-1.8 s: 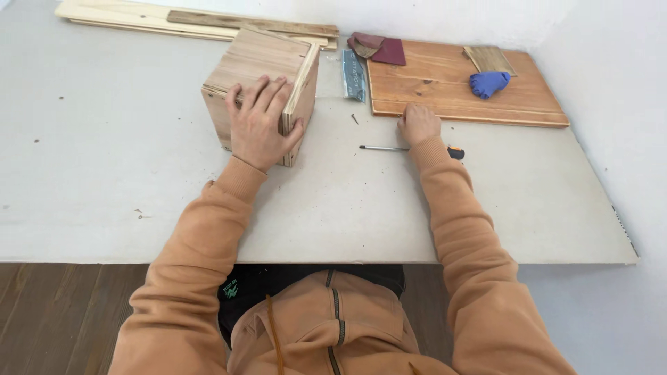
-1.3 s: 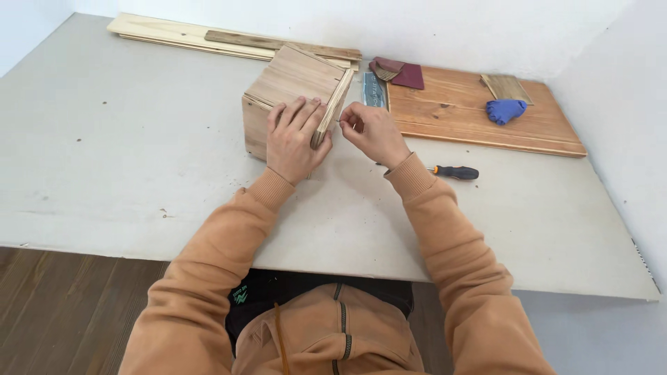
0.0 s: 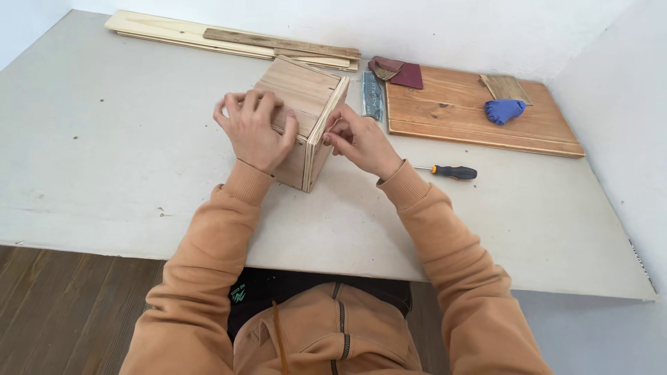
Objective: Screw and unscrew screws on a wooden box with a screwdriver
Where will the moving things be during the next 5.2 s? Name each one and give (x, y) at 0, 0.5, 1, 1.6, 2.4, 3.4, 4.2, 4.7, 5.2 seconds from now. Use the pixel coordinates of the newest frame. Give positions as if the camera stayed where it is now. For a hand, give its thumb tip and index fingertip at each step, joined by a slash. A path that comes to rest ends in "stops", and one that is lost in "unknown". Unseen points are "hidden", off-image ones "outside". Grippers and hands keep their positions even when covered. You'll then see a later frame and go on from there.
plywood box: (297, 120) (288, 118) (286, 116) stops
black and orange screwdriver: (435, 170) (431, 169) (420, 134) (412, 142) (408, 139) stops
left hand: (291, 114)/(280, 106) (327, 135)/(333, 123) (324, 133)/(329, 124) (328, 130)/(331, 125) (331, 131)/(331, 124) (326, 130)/(326, 109) stops
right hand: (325, 137)/(326, 128) (440, 183)/(436, 162) (432, 147)/(435, 131) (430, 145)/(440, 142) (436, 148)/(443, 131) (428, 146)/(450, 119) (427, 149)/(453, 124) (433, 143)/(453, 123) (439, 142)/(450, 128)

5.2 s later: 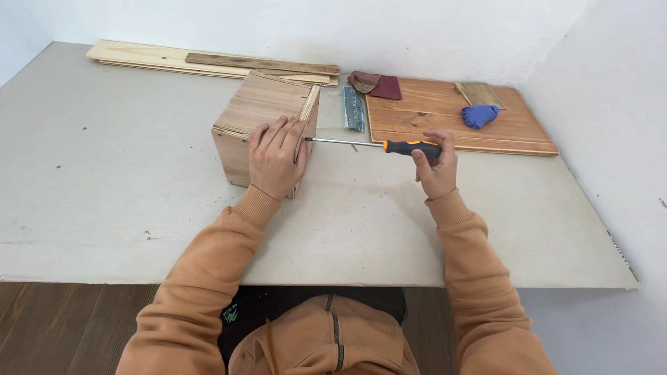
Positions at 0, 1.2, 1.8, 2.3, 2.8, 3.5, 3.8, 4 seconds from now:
right hand: (417, 148)/(426, 135) (414, 153)/(415, 138) (421, 146)/(412, 151) (416, 146)/(411, 151) (409, 157)/(409, 143) (413, 150)/(415, 147) (415, 148)/(411, 149) (408, 156)/(413, 142)

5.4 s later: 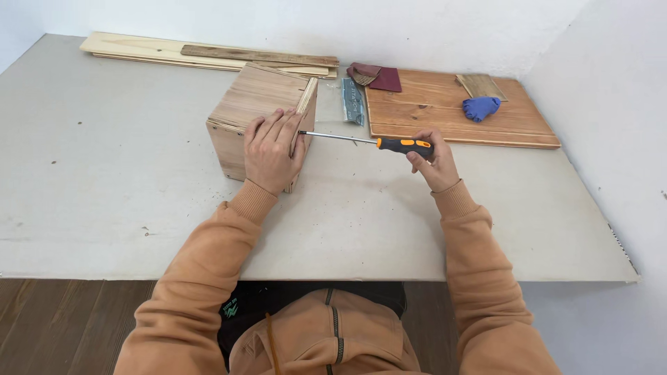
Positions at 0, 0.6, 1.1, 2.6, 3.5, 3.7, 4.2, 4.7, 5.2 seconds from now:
plywood box: (262, 124) (261, 125) (261, 124) (261, 125) (270, 125) (267, 124) (263, 144) stops
black and orange screwdriver: (375, 143) (374, 144) (373, 144) (371, 149) (410, 162) (402, 151) stops
small dark screw: (354, 142) (354, 142) (354, 142) (354, 142) (354, 142) (354, 142) (336, 129) (317, 116) (316, 114)
left hand: (301, 136)/(301, 115) (299, 136)/(300, 115) (299, 136)/(300, 115) (300, 138)/(301, 115) (260, 106)/(255, 103) (246, 108)/(229, 89) (246, 126)/(235, 102) (316, 134)/(309, 100) (310, 136)/(311, 101)
right hand: (407, 151)/(412, 139) (416, 142)/(408, 147) (406, 153)/(409, 140) (408, 141)/(395, 153) (434, 162)/(429, 153) (398, 144)/(392, 137) (353, 144)/(349, 140) (320, 119)/(320, 112) (316, 119)/(316, 110)

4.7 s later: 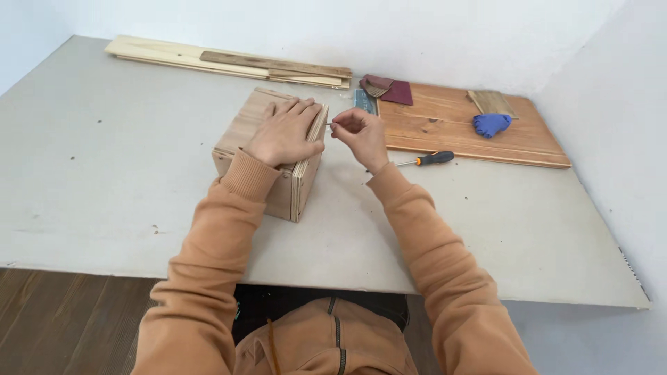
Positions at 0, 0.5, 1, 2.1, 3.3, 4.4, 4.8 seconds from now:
black and orange screwdriver: (415, 161) (415, 161) (415, 161) (394, 134) (394, 146) (389, 143) (388, 140)
left hand: (326, 142)/(321, 108) (320, 144)/(323, 109) (316, 146)/(328, 120) (307, 148)/(325, 125) stops
right hand: (331, 127)/(332, 120) (327, 127)/(328, 119) (414, 163)/(401, 152) (403, 154)/(405, 135) (412, 156)/(422, 154) (415, 154)/(421, 142) (422, 148)/(430, 134)

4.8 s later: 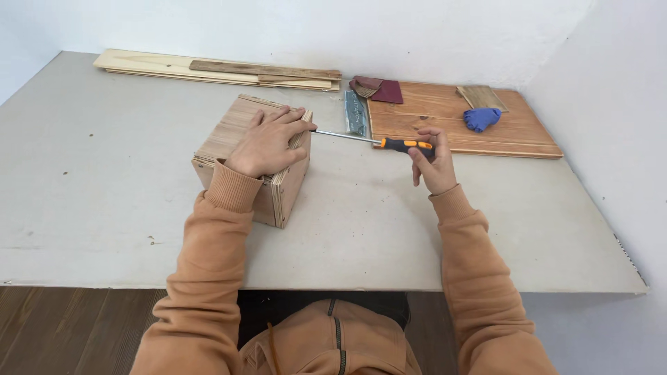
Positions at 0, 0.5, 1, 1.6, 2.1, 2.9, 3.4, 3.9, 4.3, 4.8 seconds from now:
left hand: (298, 153)/(314, 129) (299, 153)/(314, 128) (300, 152)/(309, 117) stops
right hand: (413, 148)/(420, 134) (405, 152)/(417, 131) (410, 150)/(413, 139) (409, 154)/(412, 142) (412, 152)/(415, 145) (406, 155)/(414, 146) stops

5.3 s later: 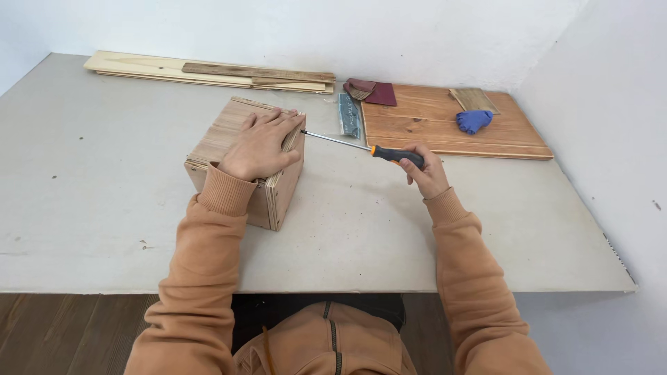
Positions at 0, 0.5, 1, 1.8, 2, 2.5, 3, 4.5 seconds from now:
plywood box: (246, 161) (246, 162) (251, 163) (247, 164) (247, 163) (262, 158) (287, 141) (314, 152)
black and orange screwdriver: (369, 149) (370, 150) (396, 152) (411, 181) stops
smartphone: hidden hidden hidden hidden hidden hidden (394, 310) (415, 333)
left hand: (294, 154)/(303, 119) (294, 153)/(302, 119) (267, 139)/(265, 116) (228, 175)/(210, 170) (229, 177)/(211, 168) (286, 179)/(256, 157) (333, 169)/(308, 149) (332, 183)/(318, 166)
right hand: (401, 157)/(400, 151) (404, 156)/(400, 152) (429, 155)/(422, 151) (383, 320)/(374, 316) (376, 330)/(377, 291) (378, 313)/(379, 277) (409, 334)/(394, 285) (436, 365)/(417, 322)

